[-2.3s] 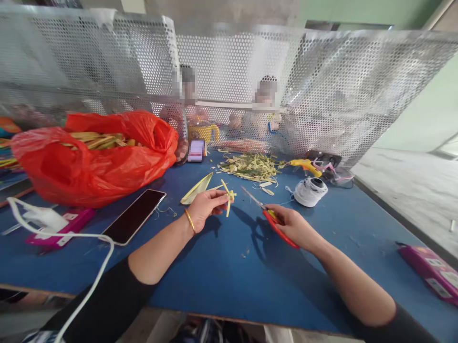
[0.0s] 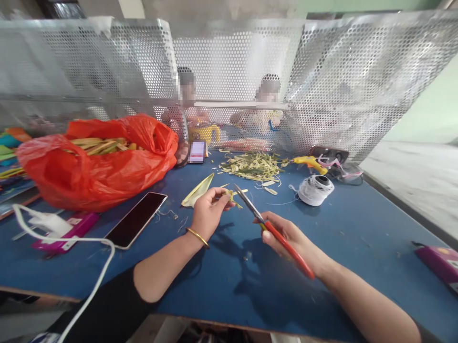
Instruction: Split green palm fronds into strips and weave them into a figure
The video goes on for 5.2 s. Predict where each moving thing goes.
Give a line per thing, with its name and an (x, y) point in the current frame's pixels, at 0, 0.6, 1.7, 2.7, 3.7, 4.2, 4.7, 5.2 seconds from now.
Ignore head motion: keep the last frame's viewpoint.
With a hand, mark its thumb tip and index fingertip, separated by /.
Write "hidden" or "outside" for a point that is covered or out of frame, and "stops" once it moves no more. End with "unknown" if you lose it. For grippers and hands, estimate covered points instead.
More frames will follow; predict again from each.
scissors with red and yellow handles: (266, 225) (262, 229) (260, 231) (265, 225) (269, 221) (268, 221) (273, 216) (268, 225)
small woven palm-leaf figure: (230, 195) (231, 197) (232, 198) (236, 202) (234, 197) (236, 199) (228, 192) (222, 187)
left hand: (235, 193)/(230, 195) (235, 194)/(232, 196) (236, 196)/(233, 198) (240, 199)/(235, 200) (238, 201)/(235, 197) (237, 200)/(237, 197) (230, 192)/(229, 192) (226, 189)/(221, 187)
right hand: (256, 236)/(255, 231) (249, 237)/(254, 238) (246, 234)/(256, 242) (252, 229)/(255, 226) (255, 228)/(257, 220) (256, 229)/(259, 216) (263, 225)/(259, 214) (261, 236)/(255, 232)

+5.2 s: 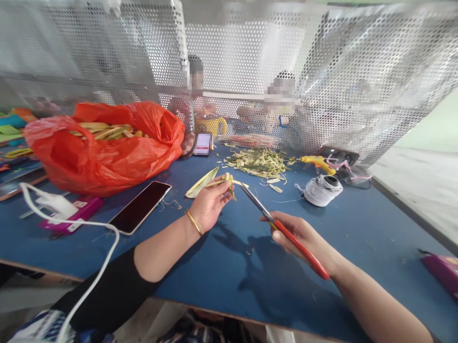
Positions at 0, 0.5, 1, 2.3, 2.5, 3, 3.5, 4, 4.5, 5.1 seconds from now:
scissors with red and yellow handles: (275, 222) (274, 222) (274, 222) (274, 225) (274, 225) (276, 216) (266, 225) (262, 228) stops
small woven palm-leaf figure: (229, 180) (235, 186) (235, 186) (241, 204) (241, 203) (241, 199) (239, 189) (250, 176) (248, 190) (246, 190)
left hand: (233, 183)/(227, 180) (237, 188)/(233, 184) (238, 188)/(234, 184) (247, 196)/(248, 207) (248, 195)/(248, 206) (243, 190)/(244, 200) (242, 189)/(242, 188) (256, 180)/(251, 180) (256, 189)/(250, 190) (255, 192)/(250, 194)
right hand: (268, 232)/(260, 228) (263, 231)/(260, 229) (262, 231)/(261, 229) (266, 235)/(269, 242) (264, 235)/(271, 242) (265, 221)/(267, 222) (272, 231)/(267, 220) (247, 190)/(249, 206) (247, 202)/(251, 218) (247, 202)/(252, 217)

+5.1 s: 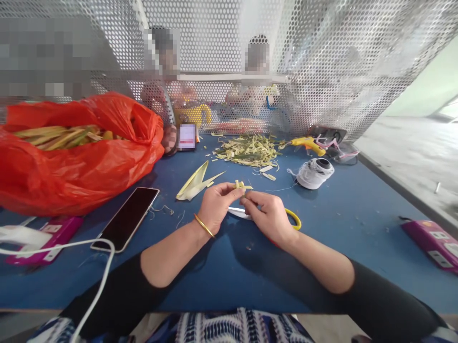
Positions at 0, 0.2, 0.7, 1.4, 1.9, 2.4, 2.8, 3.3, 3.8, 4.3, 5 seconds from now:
right hand: (243, 199)/(249, 214) (245, 196)/(249, 212) (241, 198)/(246, 213) (242, 193)/(242, 207) (241, 195)/(241, 208) (240, 195)/(241, 203) (240, 195)/(241, 203) (237, 202)/(242, 208) (245, 203)/(245, 207) (247, 199)/(247, 203) (246, 205)/(247, 210)

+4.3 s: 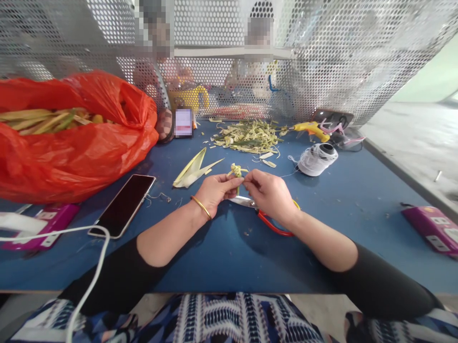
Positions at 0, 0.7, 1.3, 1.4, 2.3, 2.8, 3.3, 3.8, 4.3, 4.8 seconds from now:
left hand: (250, 180)/(238, 183) (250, 181)/(238, 183) (249, 180)/(237, 182) (250, 180)/(238, 182) (254, 188)/(239, 189) (253, 192)/(242, 190) (252, 183)/(236, 186) (247, 179)/(238, 183) (243, 173)/(235, 181) (240, 175)/(232, 186)
right hand: (246, 185)/(246, 190) (244, 192)/(245, 196) (236, 190)/(242, 193) (236, 190)/(242, 193) (250, 194)/(250, 196) (249, 195)/(250, 197) (244, 190)/(249, 199) (243, 188)/(249, 196) (234, 187)/(244, 192) (237, 186)/(246, 194)

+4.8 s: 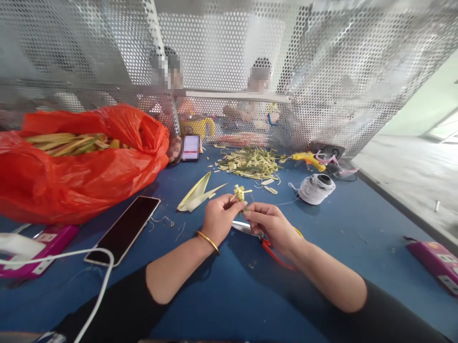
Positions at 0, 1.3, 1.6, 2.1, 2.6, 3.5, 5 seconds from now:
small woven palm-leaf figure: (239, 194) (238, 195) (237, 195) (238, 199) (237, 192) (253, 205) (252, 206)
left hand: (245, 202)/(237, 212) (250, 207)/(243, 208) (250, 206)/(241, 208) (251, 210)/(242, 209) (249, 202)/(242, 204) (261, 218)/(254, 221) (260, 209)/(254, 222)
right hand: (243, 213)/(251, 221) (245, 215)/(251, 226) (246, 215)/(250, 225) (249, 220)/(249, 229) (248, 201)/(249, 211) (248, 204)/(250, 204) (251, 201)/(253, 208)

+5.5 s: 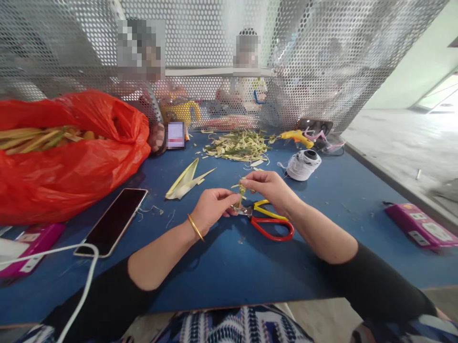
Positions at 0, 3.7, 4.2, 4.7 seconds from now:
left hand: (246, 195)/(241, 201) (285, 142)/(275, 156) (311, 156)/(300, 168) (223, 169)/(228, 171)

